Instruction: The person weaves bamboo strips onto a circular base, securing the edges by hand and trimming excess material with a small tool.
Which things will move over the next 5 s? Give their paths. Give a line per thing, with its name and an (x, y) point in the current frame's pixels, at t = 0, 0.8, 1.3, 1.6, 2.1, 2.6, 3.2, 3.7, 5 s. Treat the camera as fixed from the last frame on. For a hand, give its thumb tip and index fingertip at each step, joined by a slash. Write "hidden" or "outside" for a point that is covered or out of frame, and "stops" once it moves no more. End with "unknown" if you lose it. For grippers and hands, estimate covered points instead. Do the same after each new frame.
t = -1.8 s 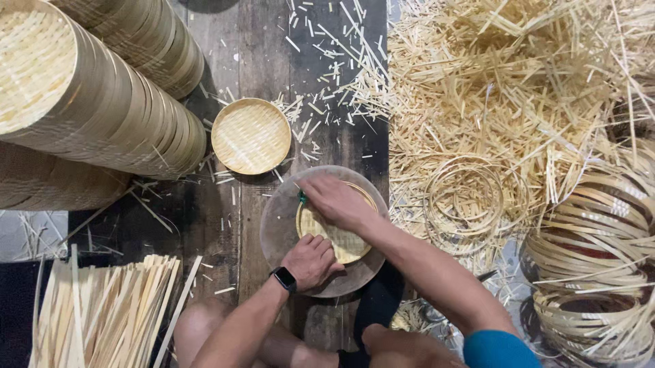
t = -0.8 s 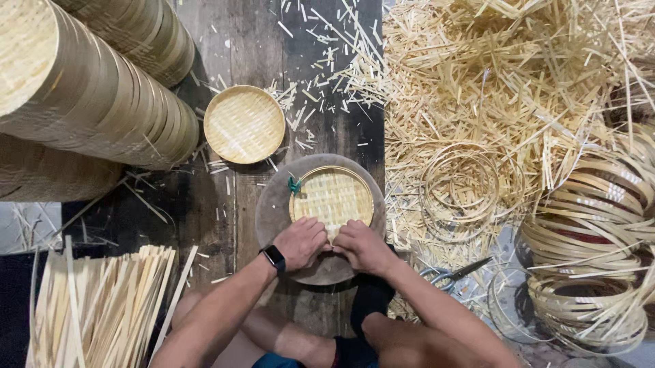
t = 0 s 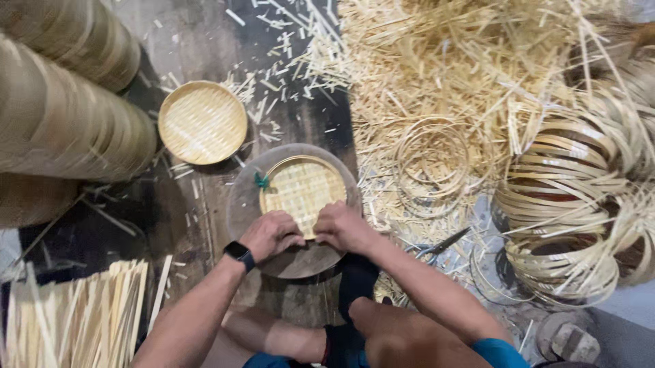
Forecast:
small green clip: (261, 181) (254, 203) (258, 204) (256, 201) (255, 203) (257, 201) (252, 199) (253, 199) (257, 169)
left hand: (303, 242)/(296, 235) (296, 236)/(297, 228) (299, 233)/(294, 232) (300, 231)/(293, 226) (302, 234)/(301, 233) (302, 232)/(302, 230) (297, 230)/(299, 222) (293, 225)/(282, 235) (297, 242)/(285, 233)
right hand: (316, 240)/(319, 233) (314, 240)/(311, 230) (318, 242)/(310, 234) (316, 235)/(311, 229) (323, 231)/(317, 230) (322, 225)/(320, 226) (313, 226)/(320, 211) (311, 235)/(321, 219) (315, 238)/(315, 229)

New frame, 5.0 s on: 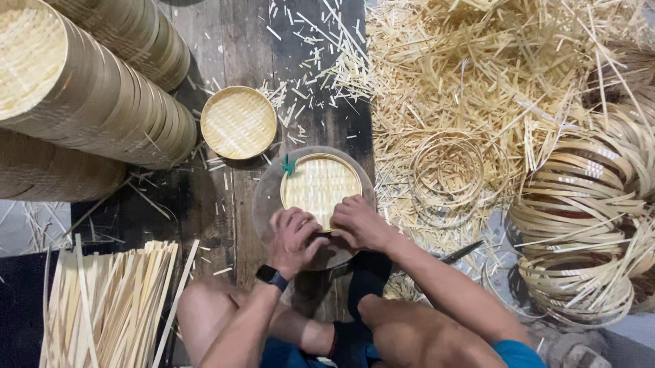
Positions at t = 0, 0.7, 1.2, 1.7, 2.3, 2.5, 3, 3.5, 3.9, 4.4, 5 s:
round woven bamboo tray: (321, 193) (312, 192) (313, 198) (322, 231) (324, 224) (327, 231) (333, 234) outside hidden hidden hidden
round woven bamboo tray: (238, 123) (238, 123) (238, 123) (238, 123) (238, 123) (238, 123) (238, 123) (238, 123) (253, 117) (266, 110) (353, 196)
small green clip: (288, 166) (277, 171) (277, 176) (323, 191) (374, 196) (389, 192) (434, 178) (490, 161) (451, 205) (463, 199) (476, 192)
thin bamboo hoop: hidden hidden hidden hidden hidden hidden hidden hidden hidden (473, 178) (429, 186)
left hand: (319, 236)/(308, 227) (319, 239)/(313, 230) (282, 210)/(274, 214) (296, 209)/(296, 199) (304, 217)/(307, 206) (315, 228)/(321, 216) (325, 228)/(324, 222) (246, 161)/(228, 157) (225, 142)/(222, 146) (214, 140)/(206, 138) (287, 220)/(279, 213)
right hand: (335, 235)/(336, 227) (347, 218)/(352, 202) (347, 206)/(360, 202) (321, 203)/(321, 174) (370, 203)/(357, 192) (344, 232)/(333, 215) (342, 231)/(332, 221) (508, 120)/(493, 119) (459, 182)/(456, 178) (491, 200)/(497, 201) (464, 179)/(466, 177)

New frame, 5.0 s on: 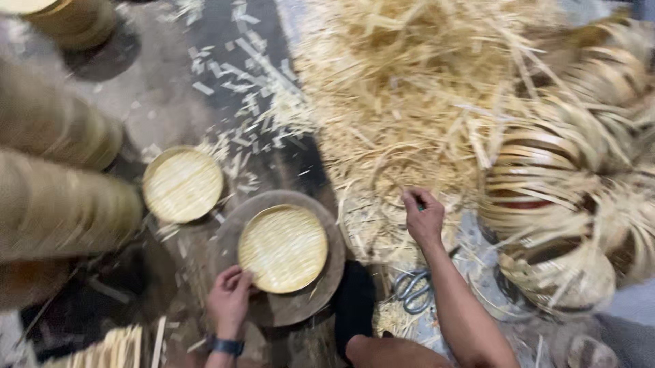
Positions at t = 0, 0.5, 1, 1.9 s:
round woven bamboo tray: (283, 248) (224, 267) (223, 262) (211, 276)
small green clip: (421, 205) hidden hidden (273, 207)
thin bamboo hoop: (377, 210) (279, 259) stops
left hand: (247, 275)/(239, 269) (263, 230)/(245, 206) (259, 221)/(259, 213) (263, 226)/(263, 219)
right hand: (406, 196)/(408, 193) (279, 218)/(282, 213) (280, 214)/(283, 207) (279, 208)/(277, 198)

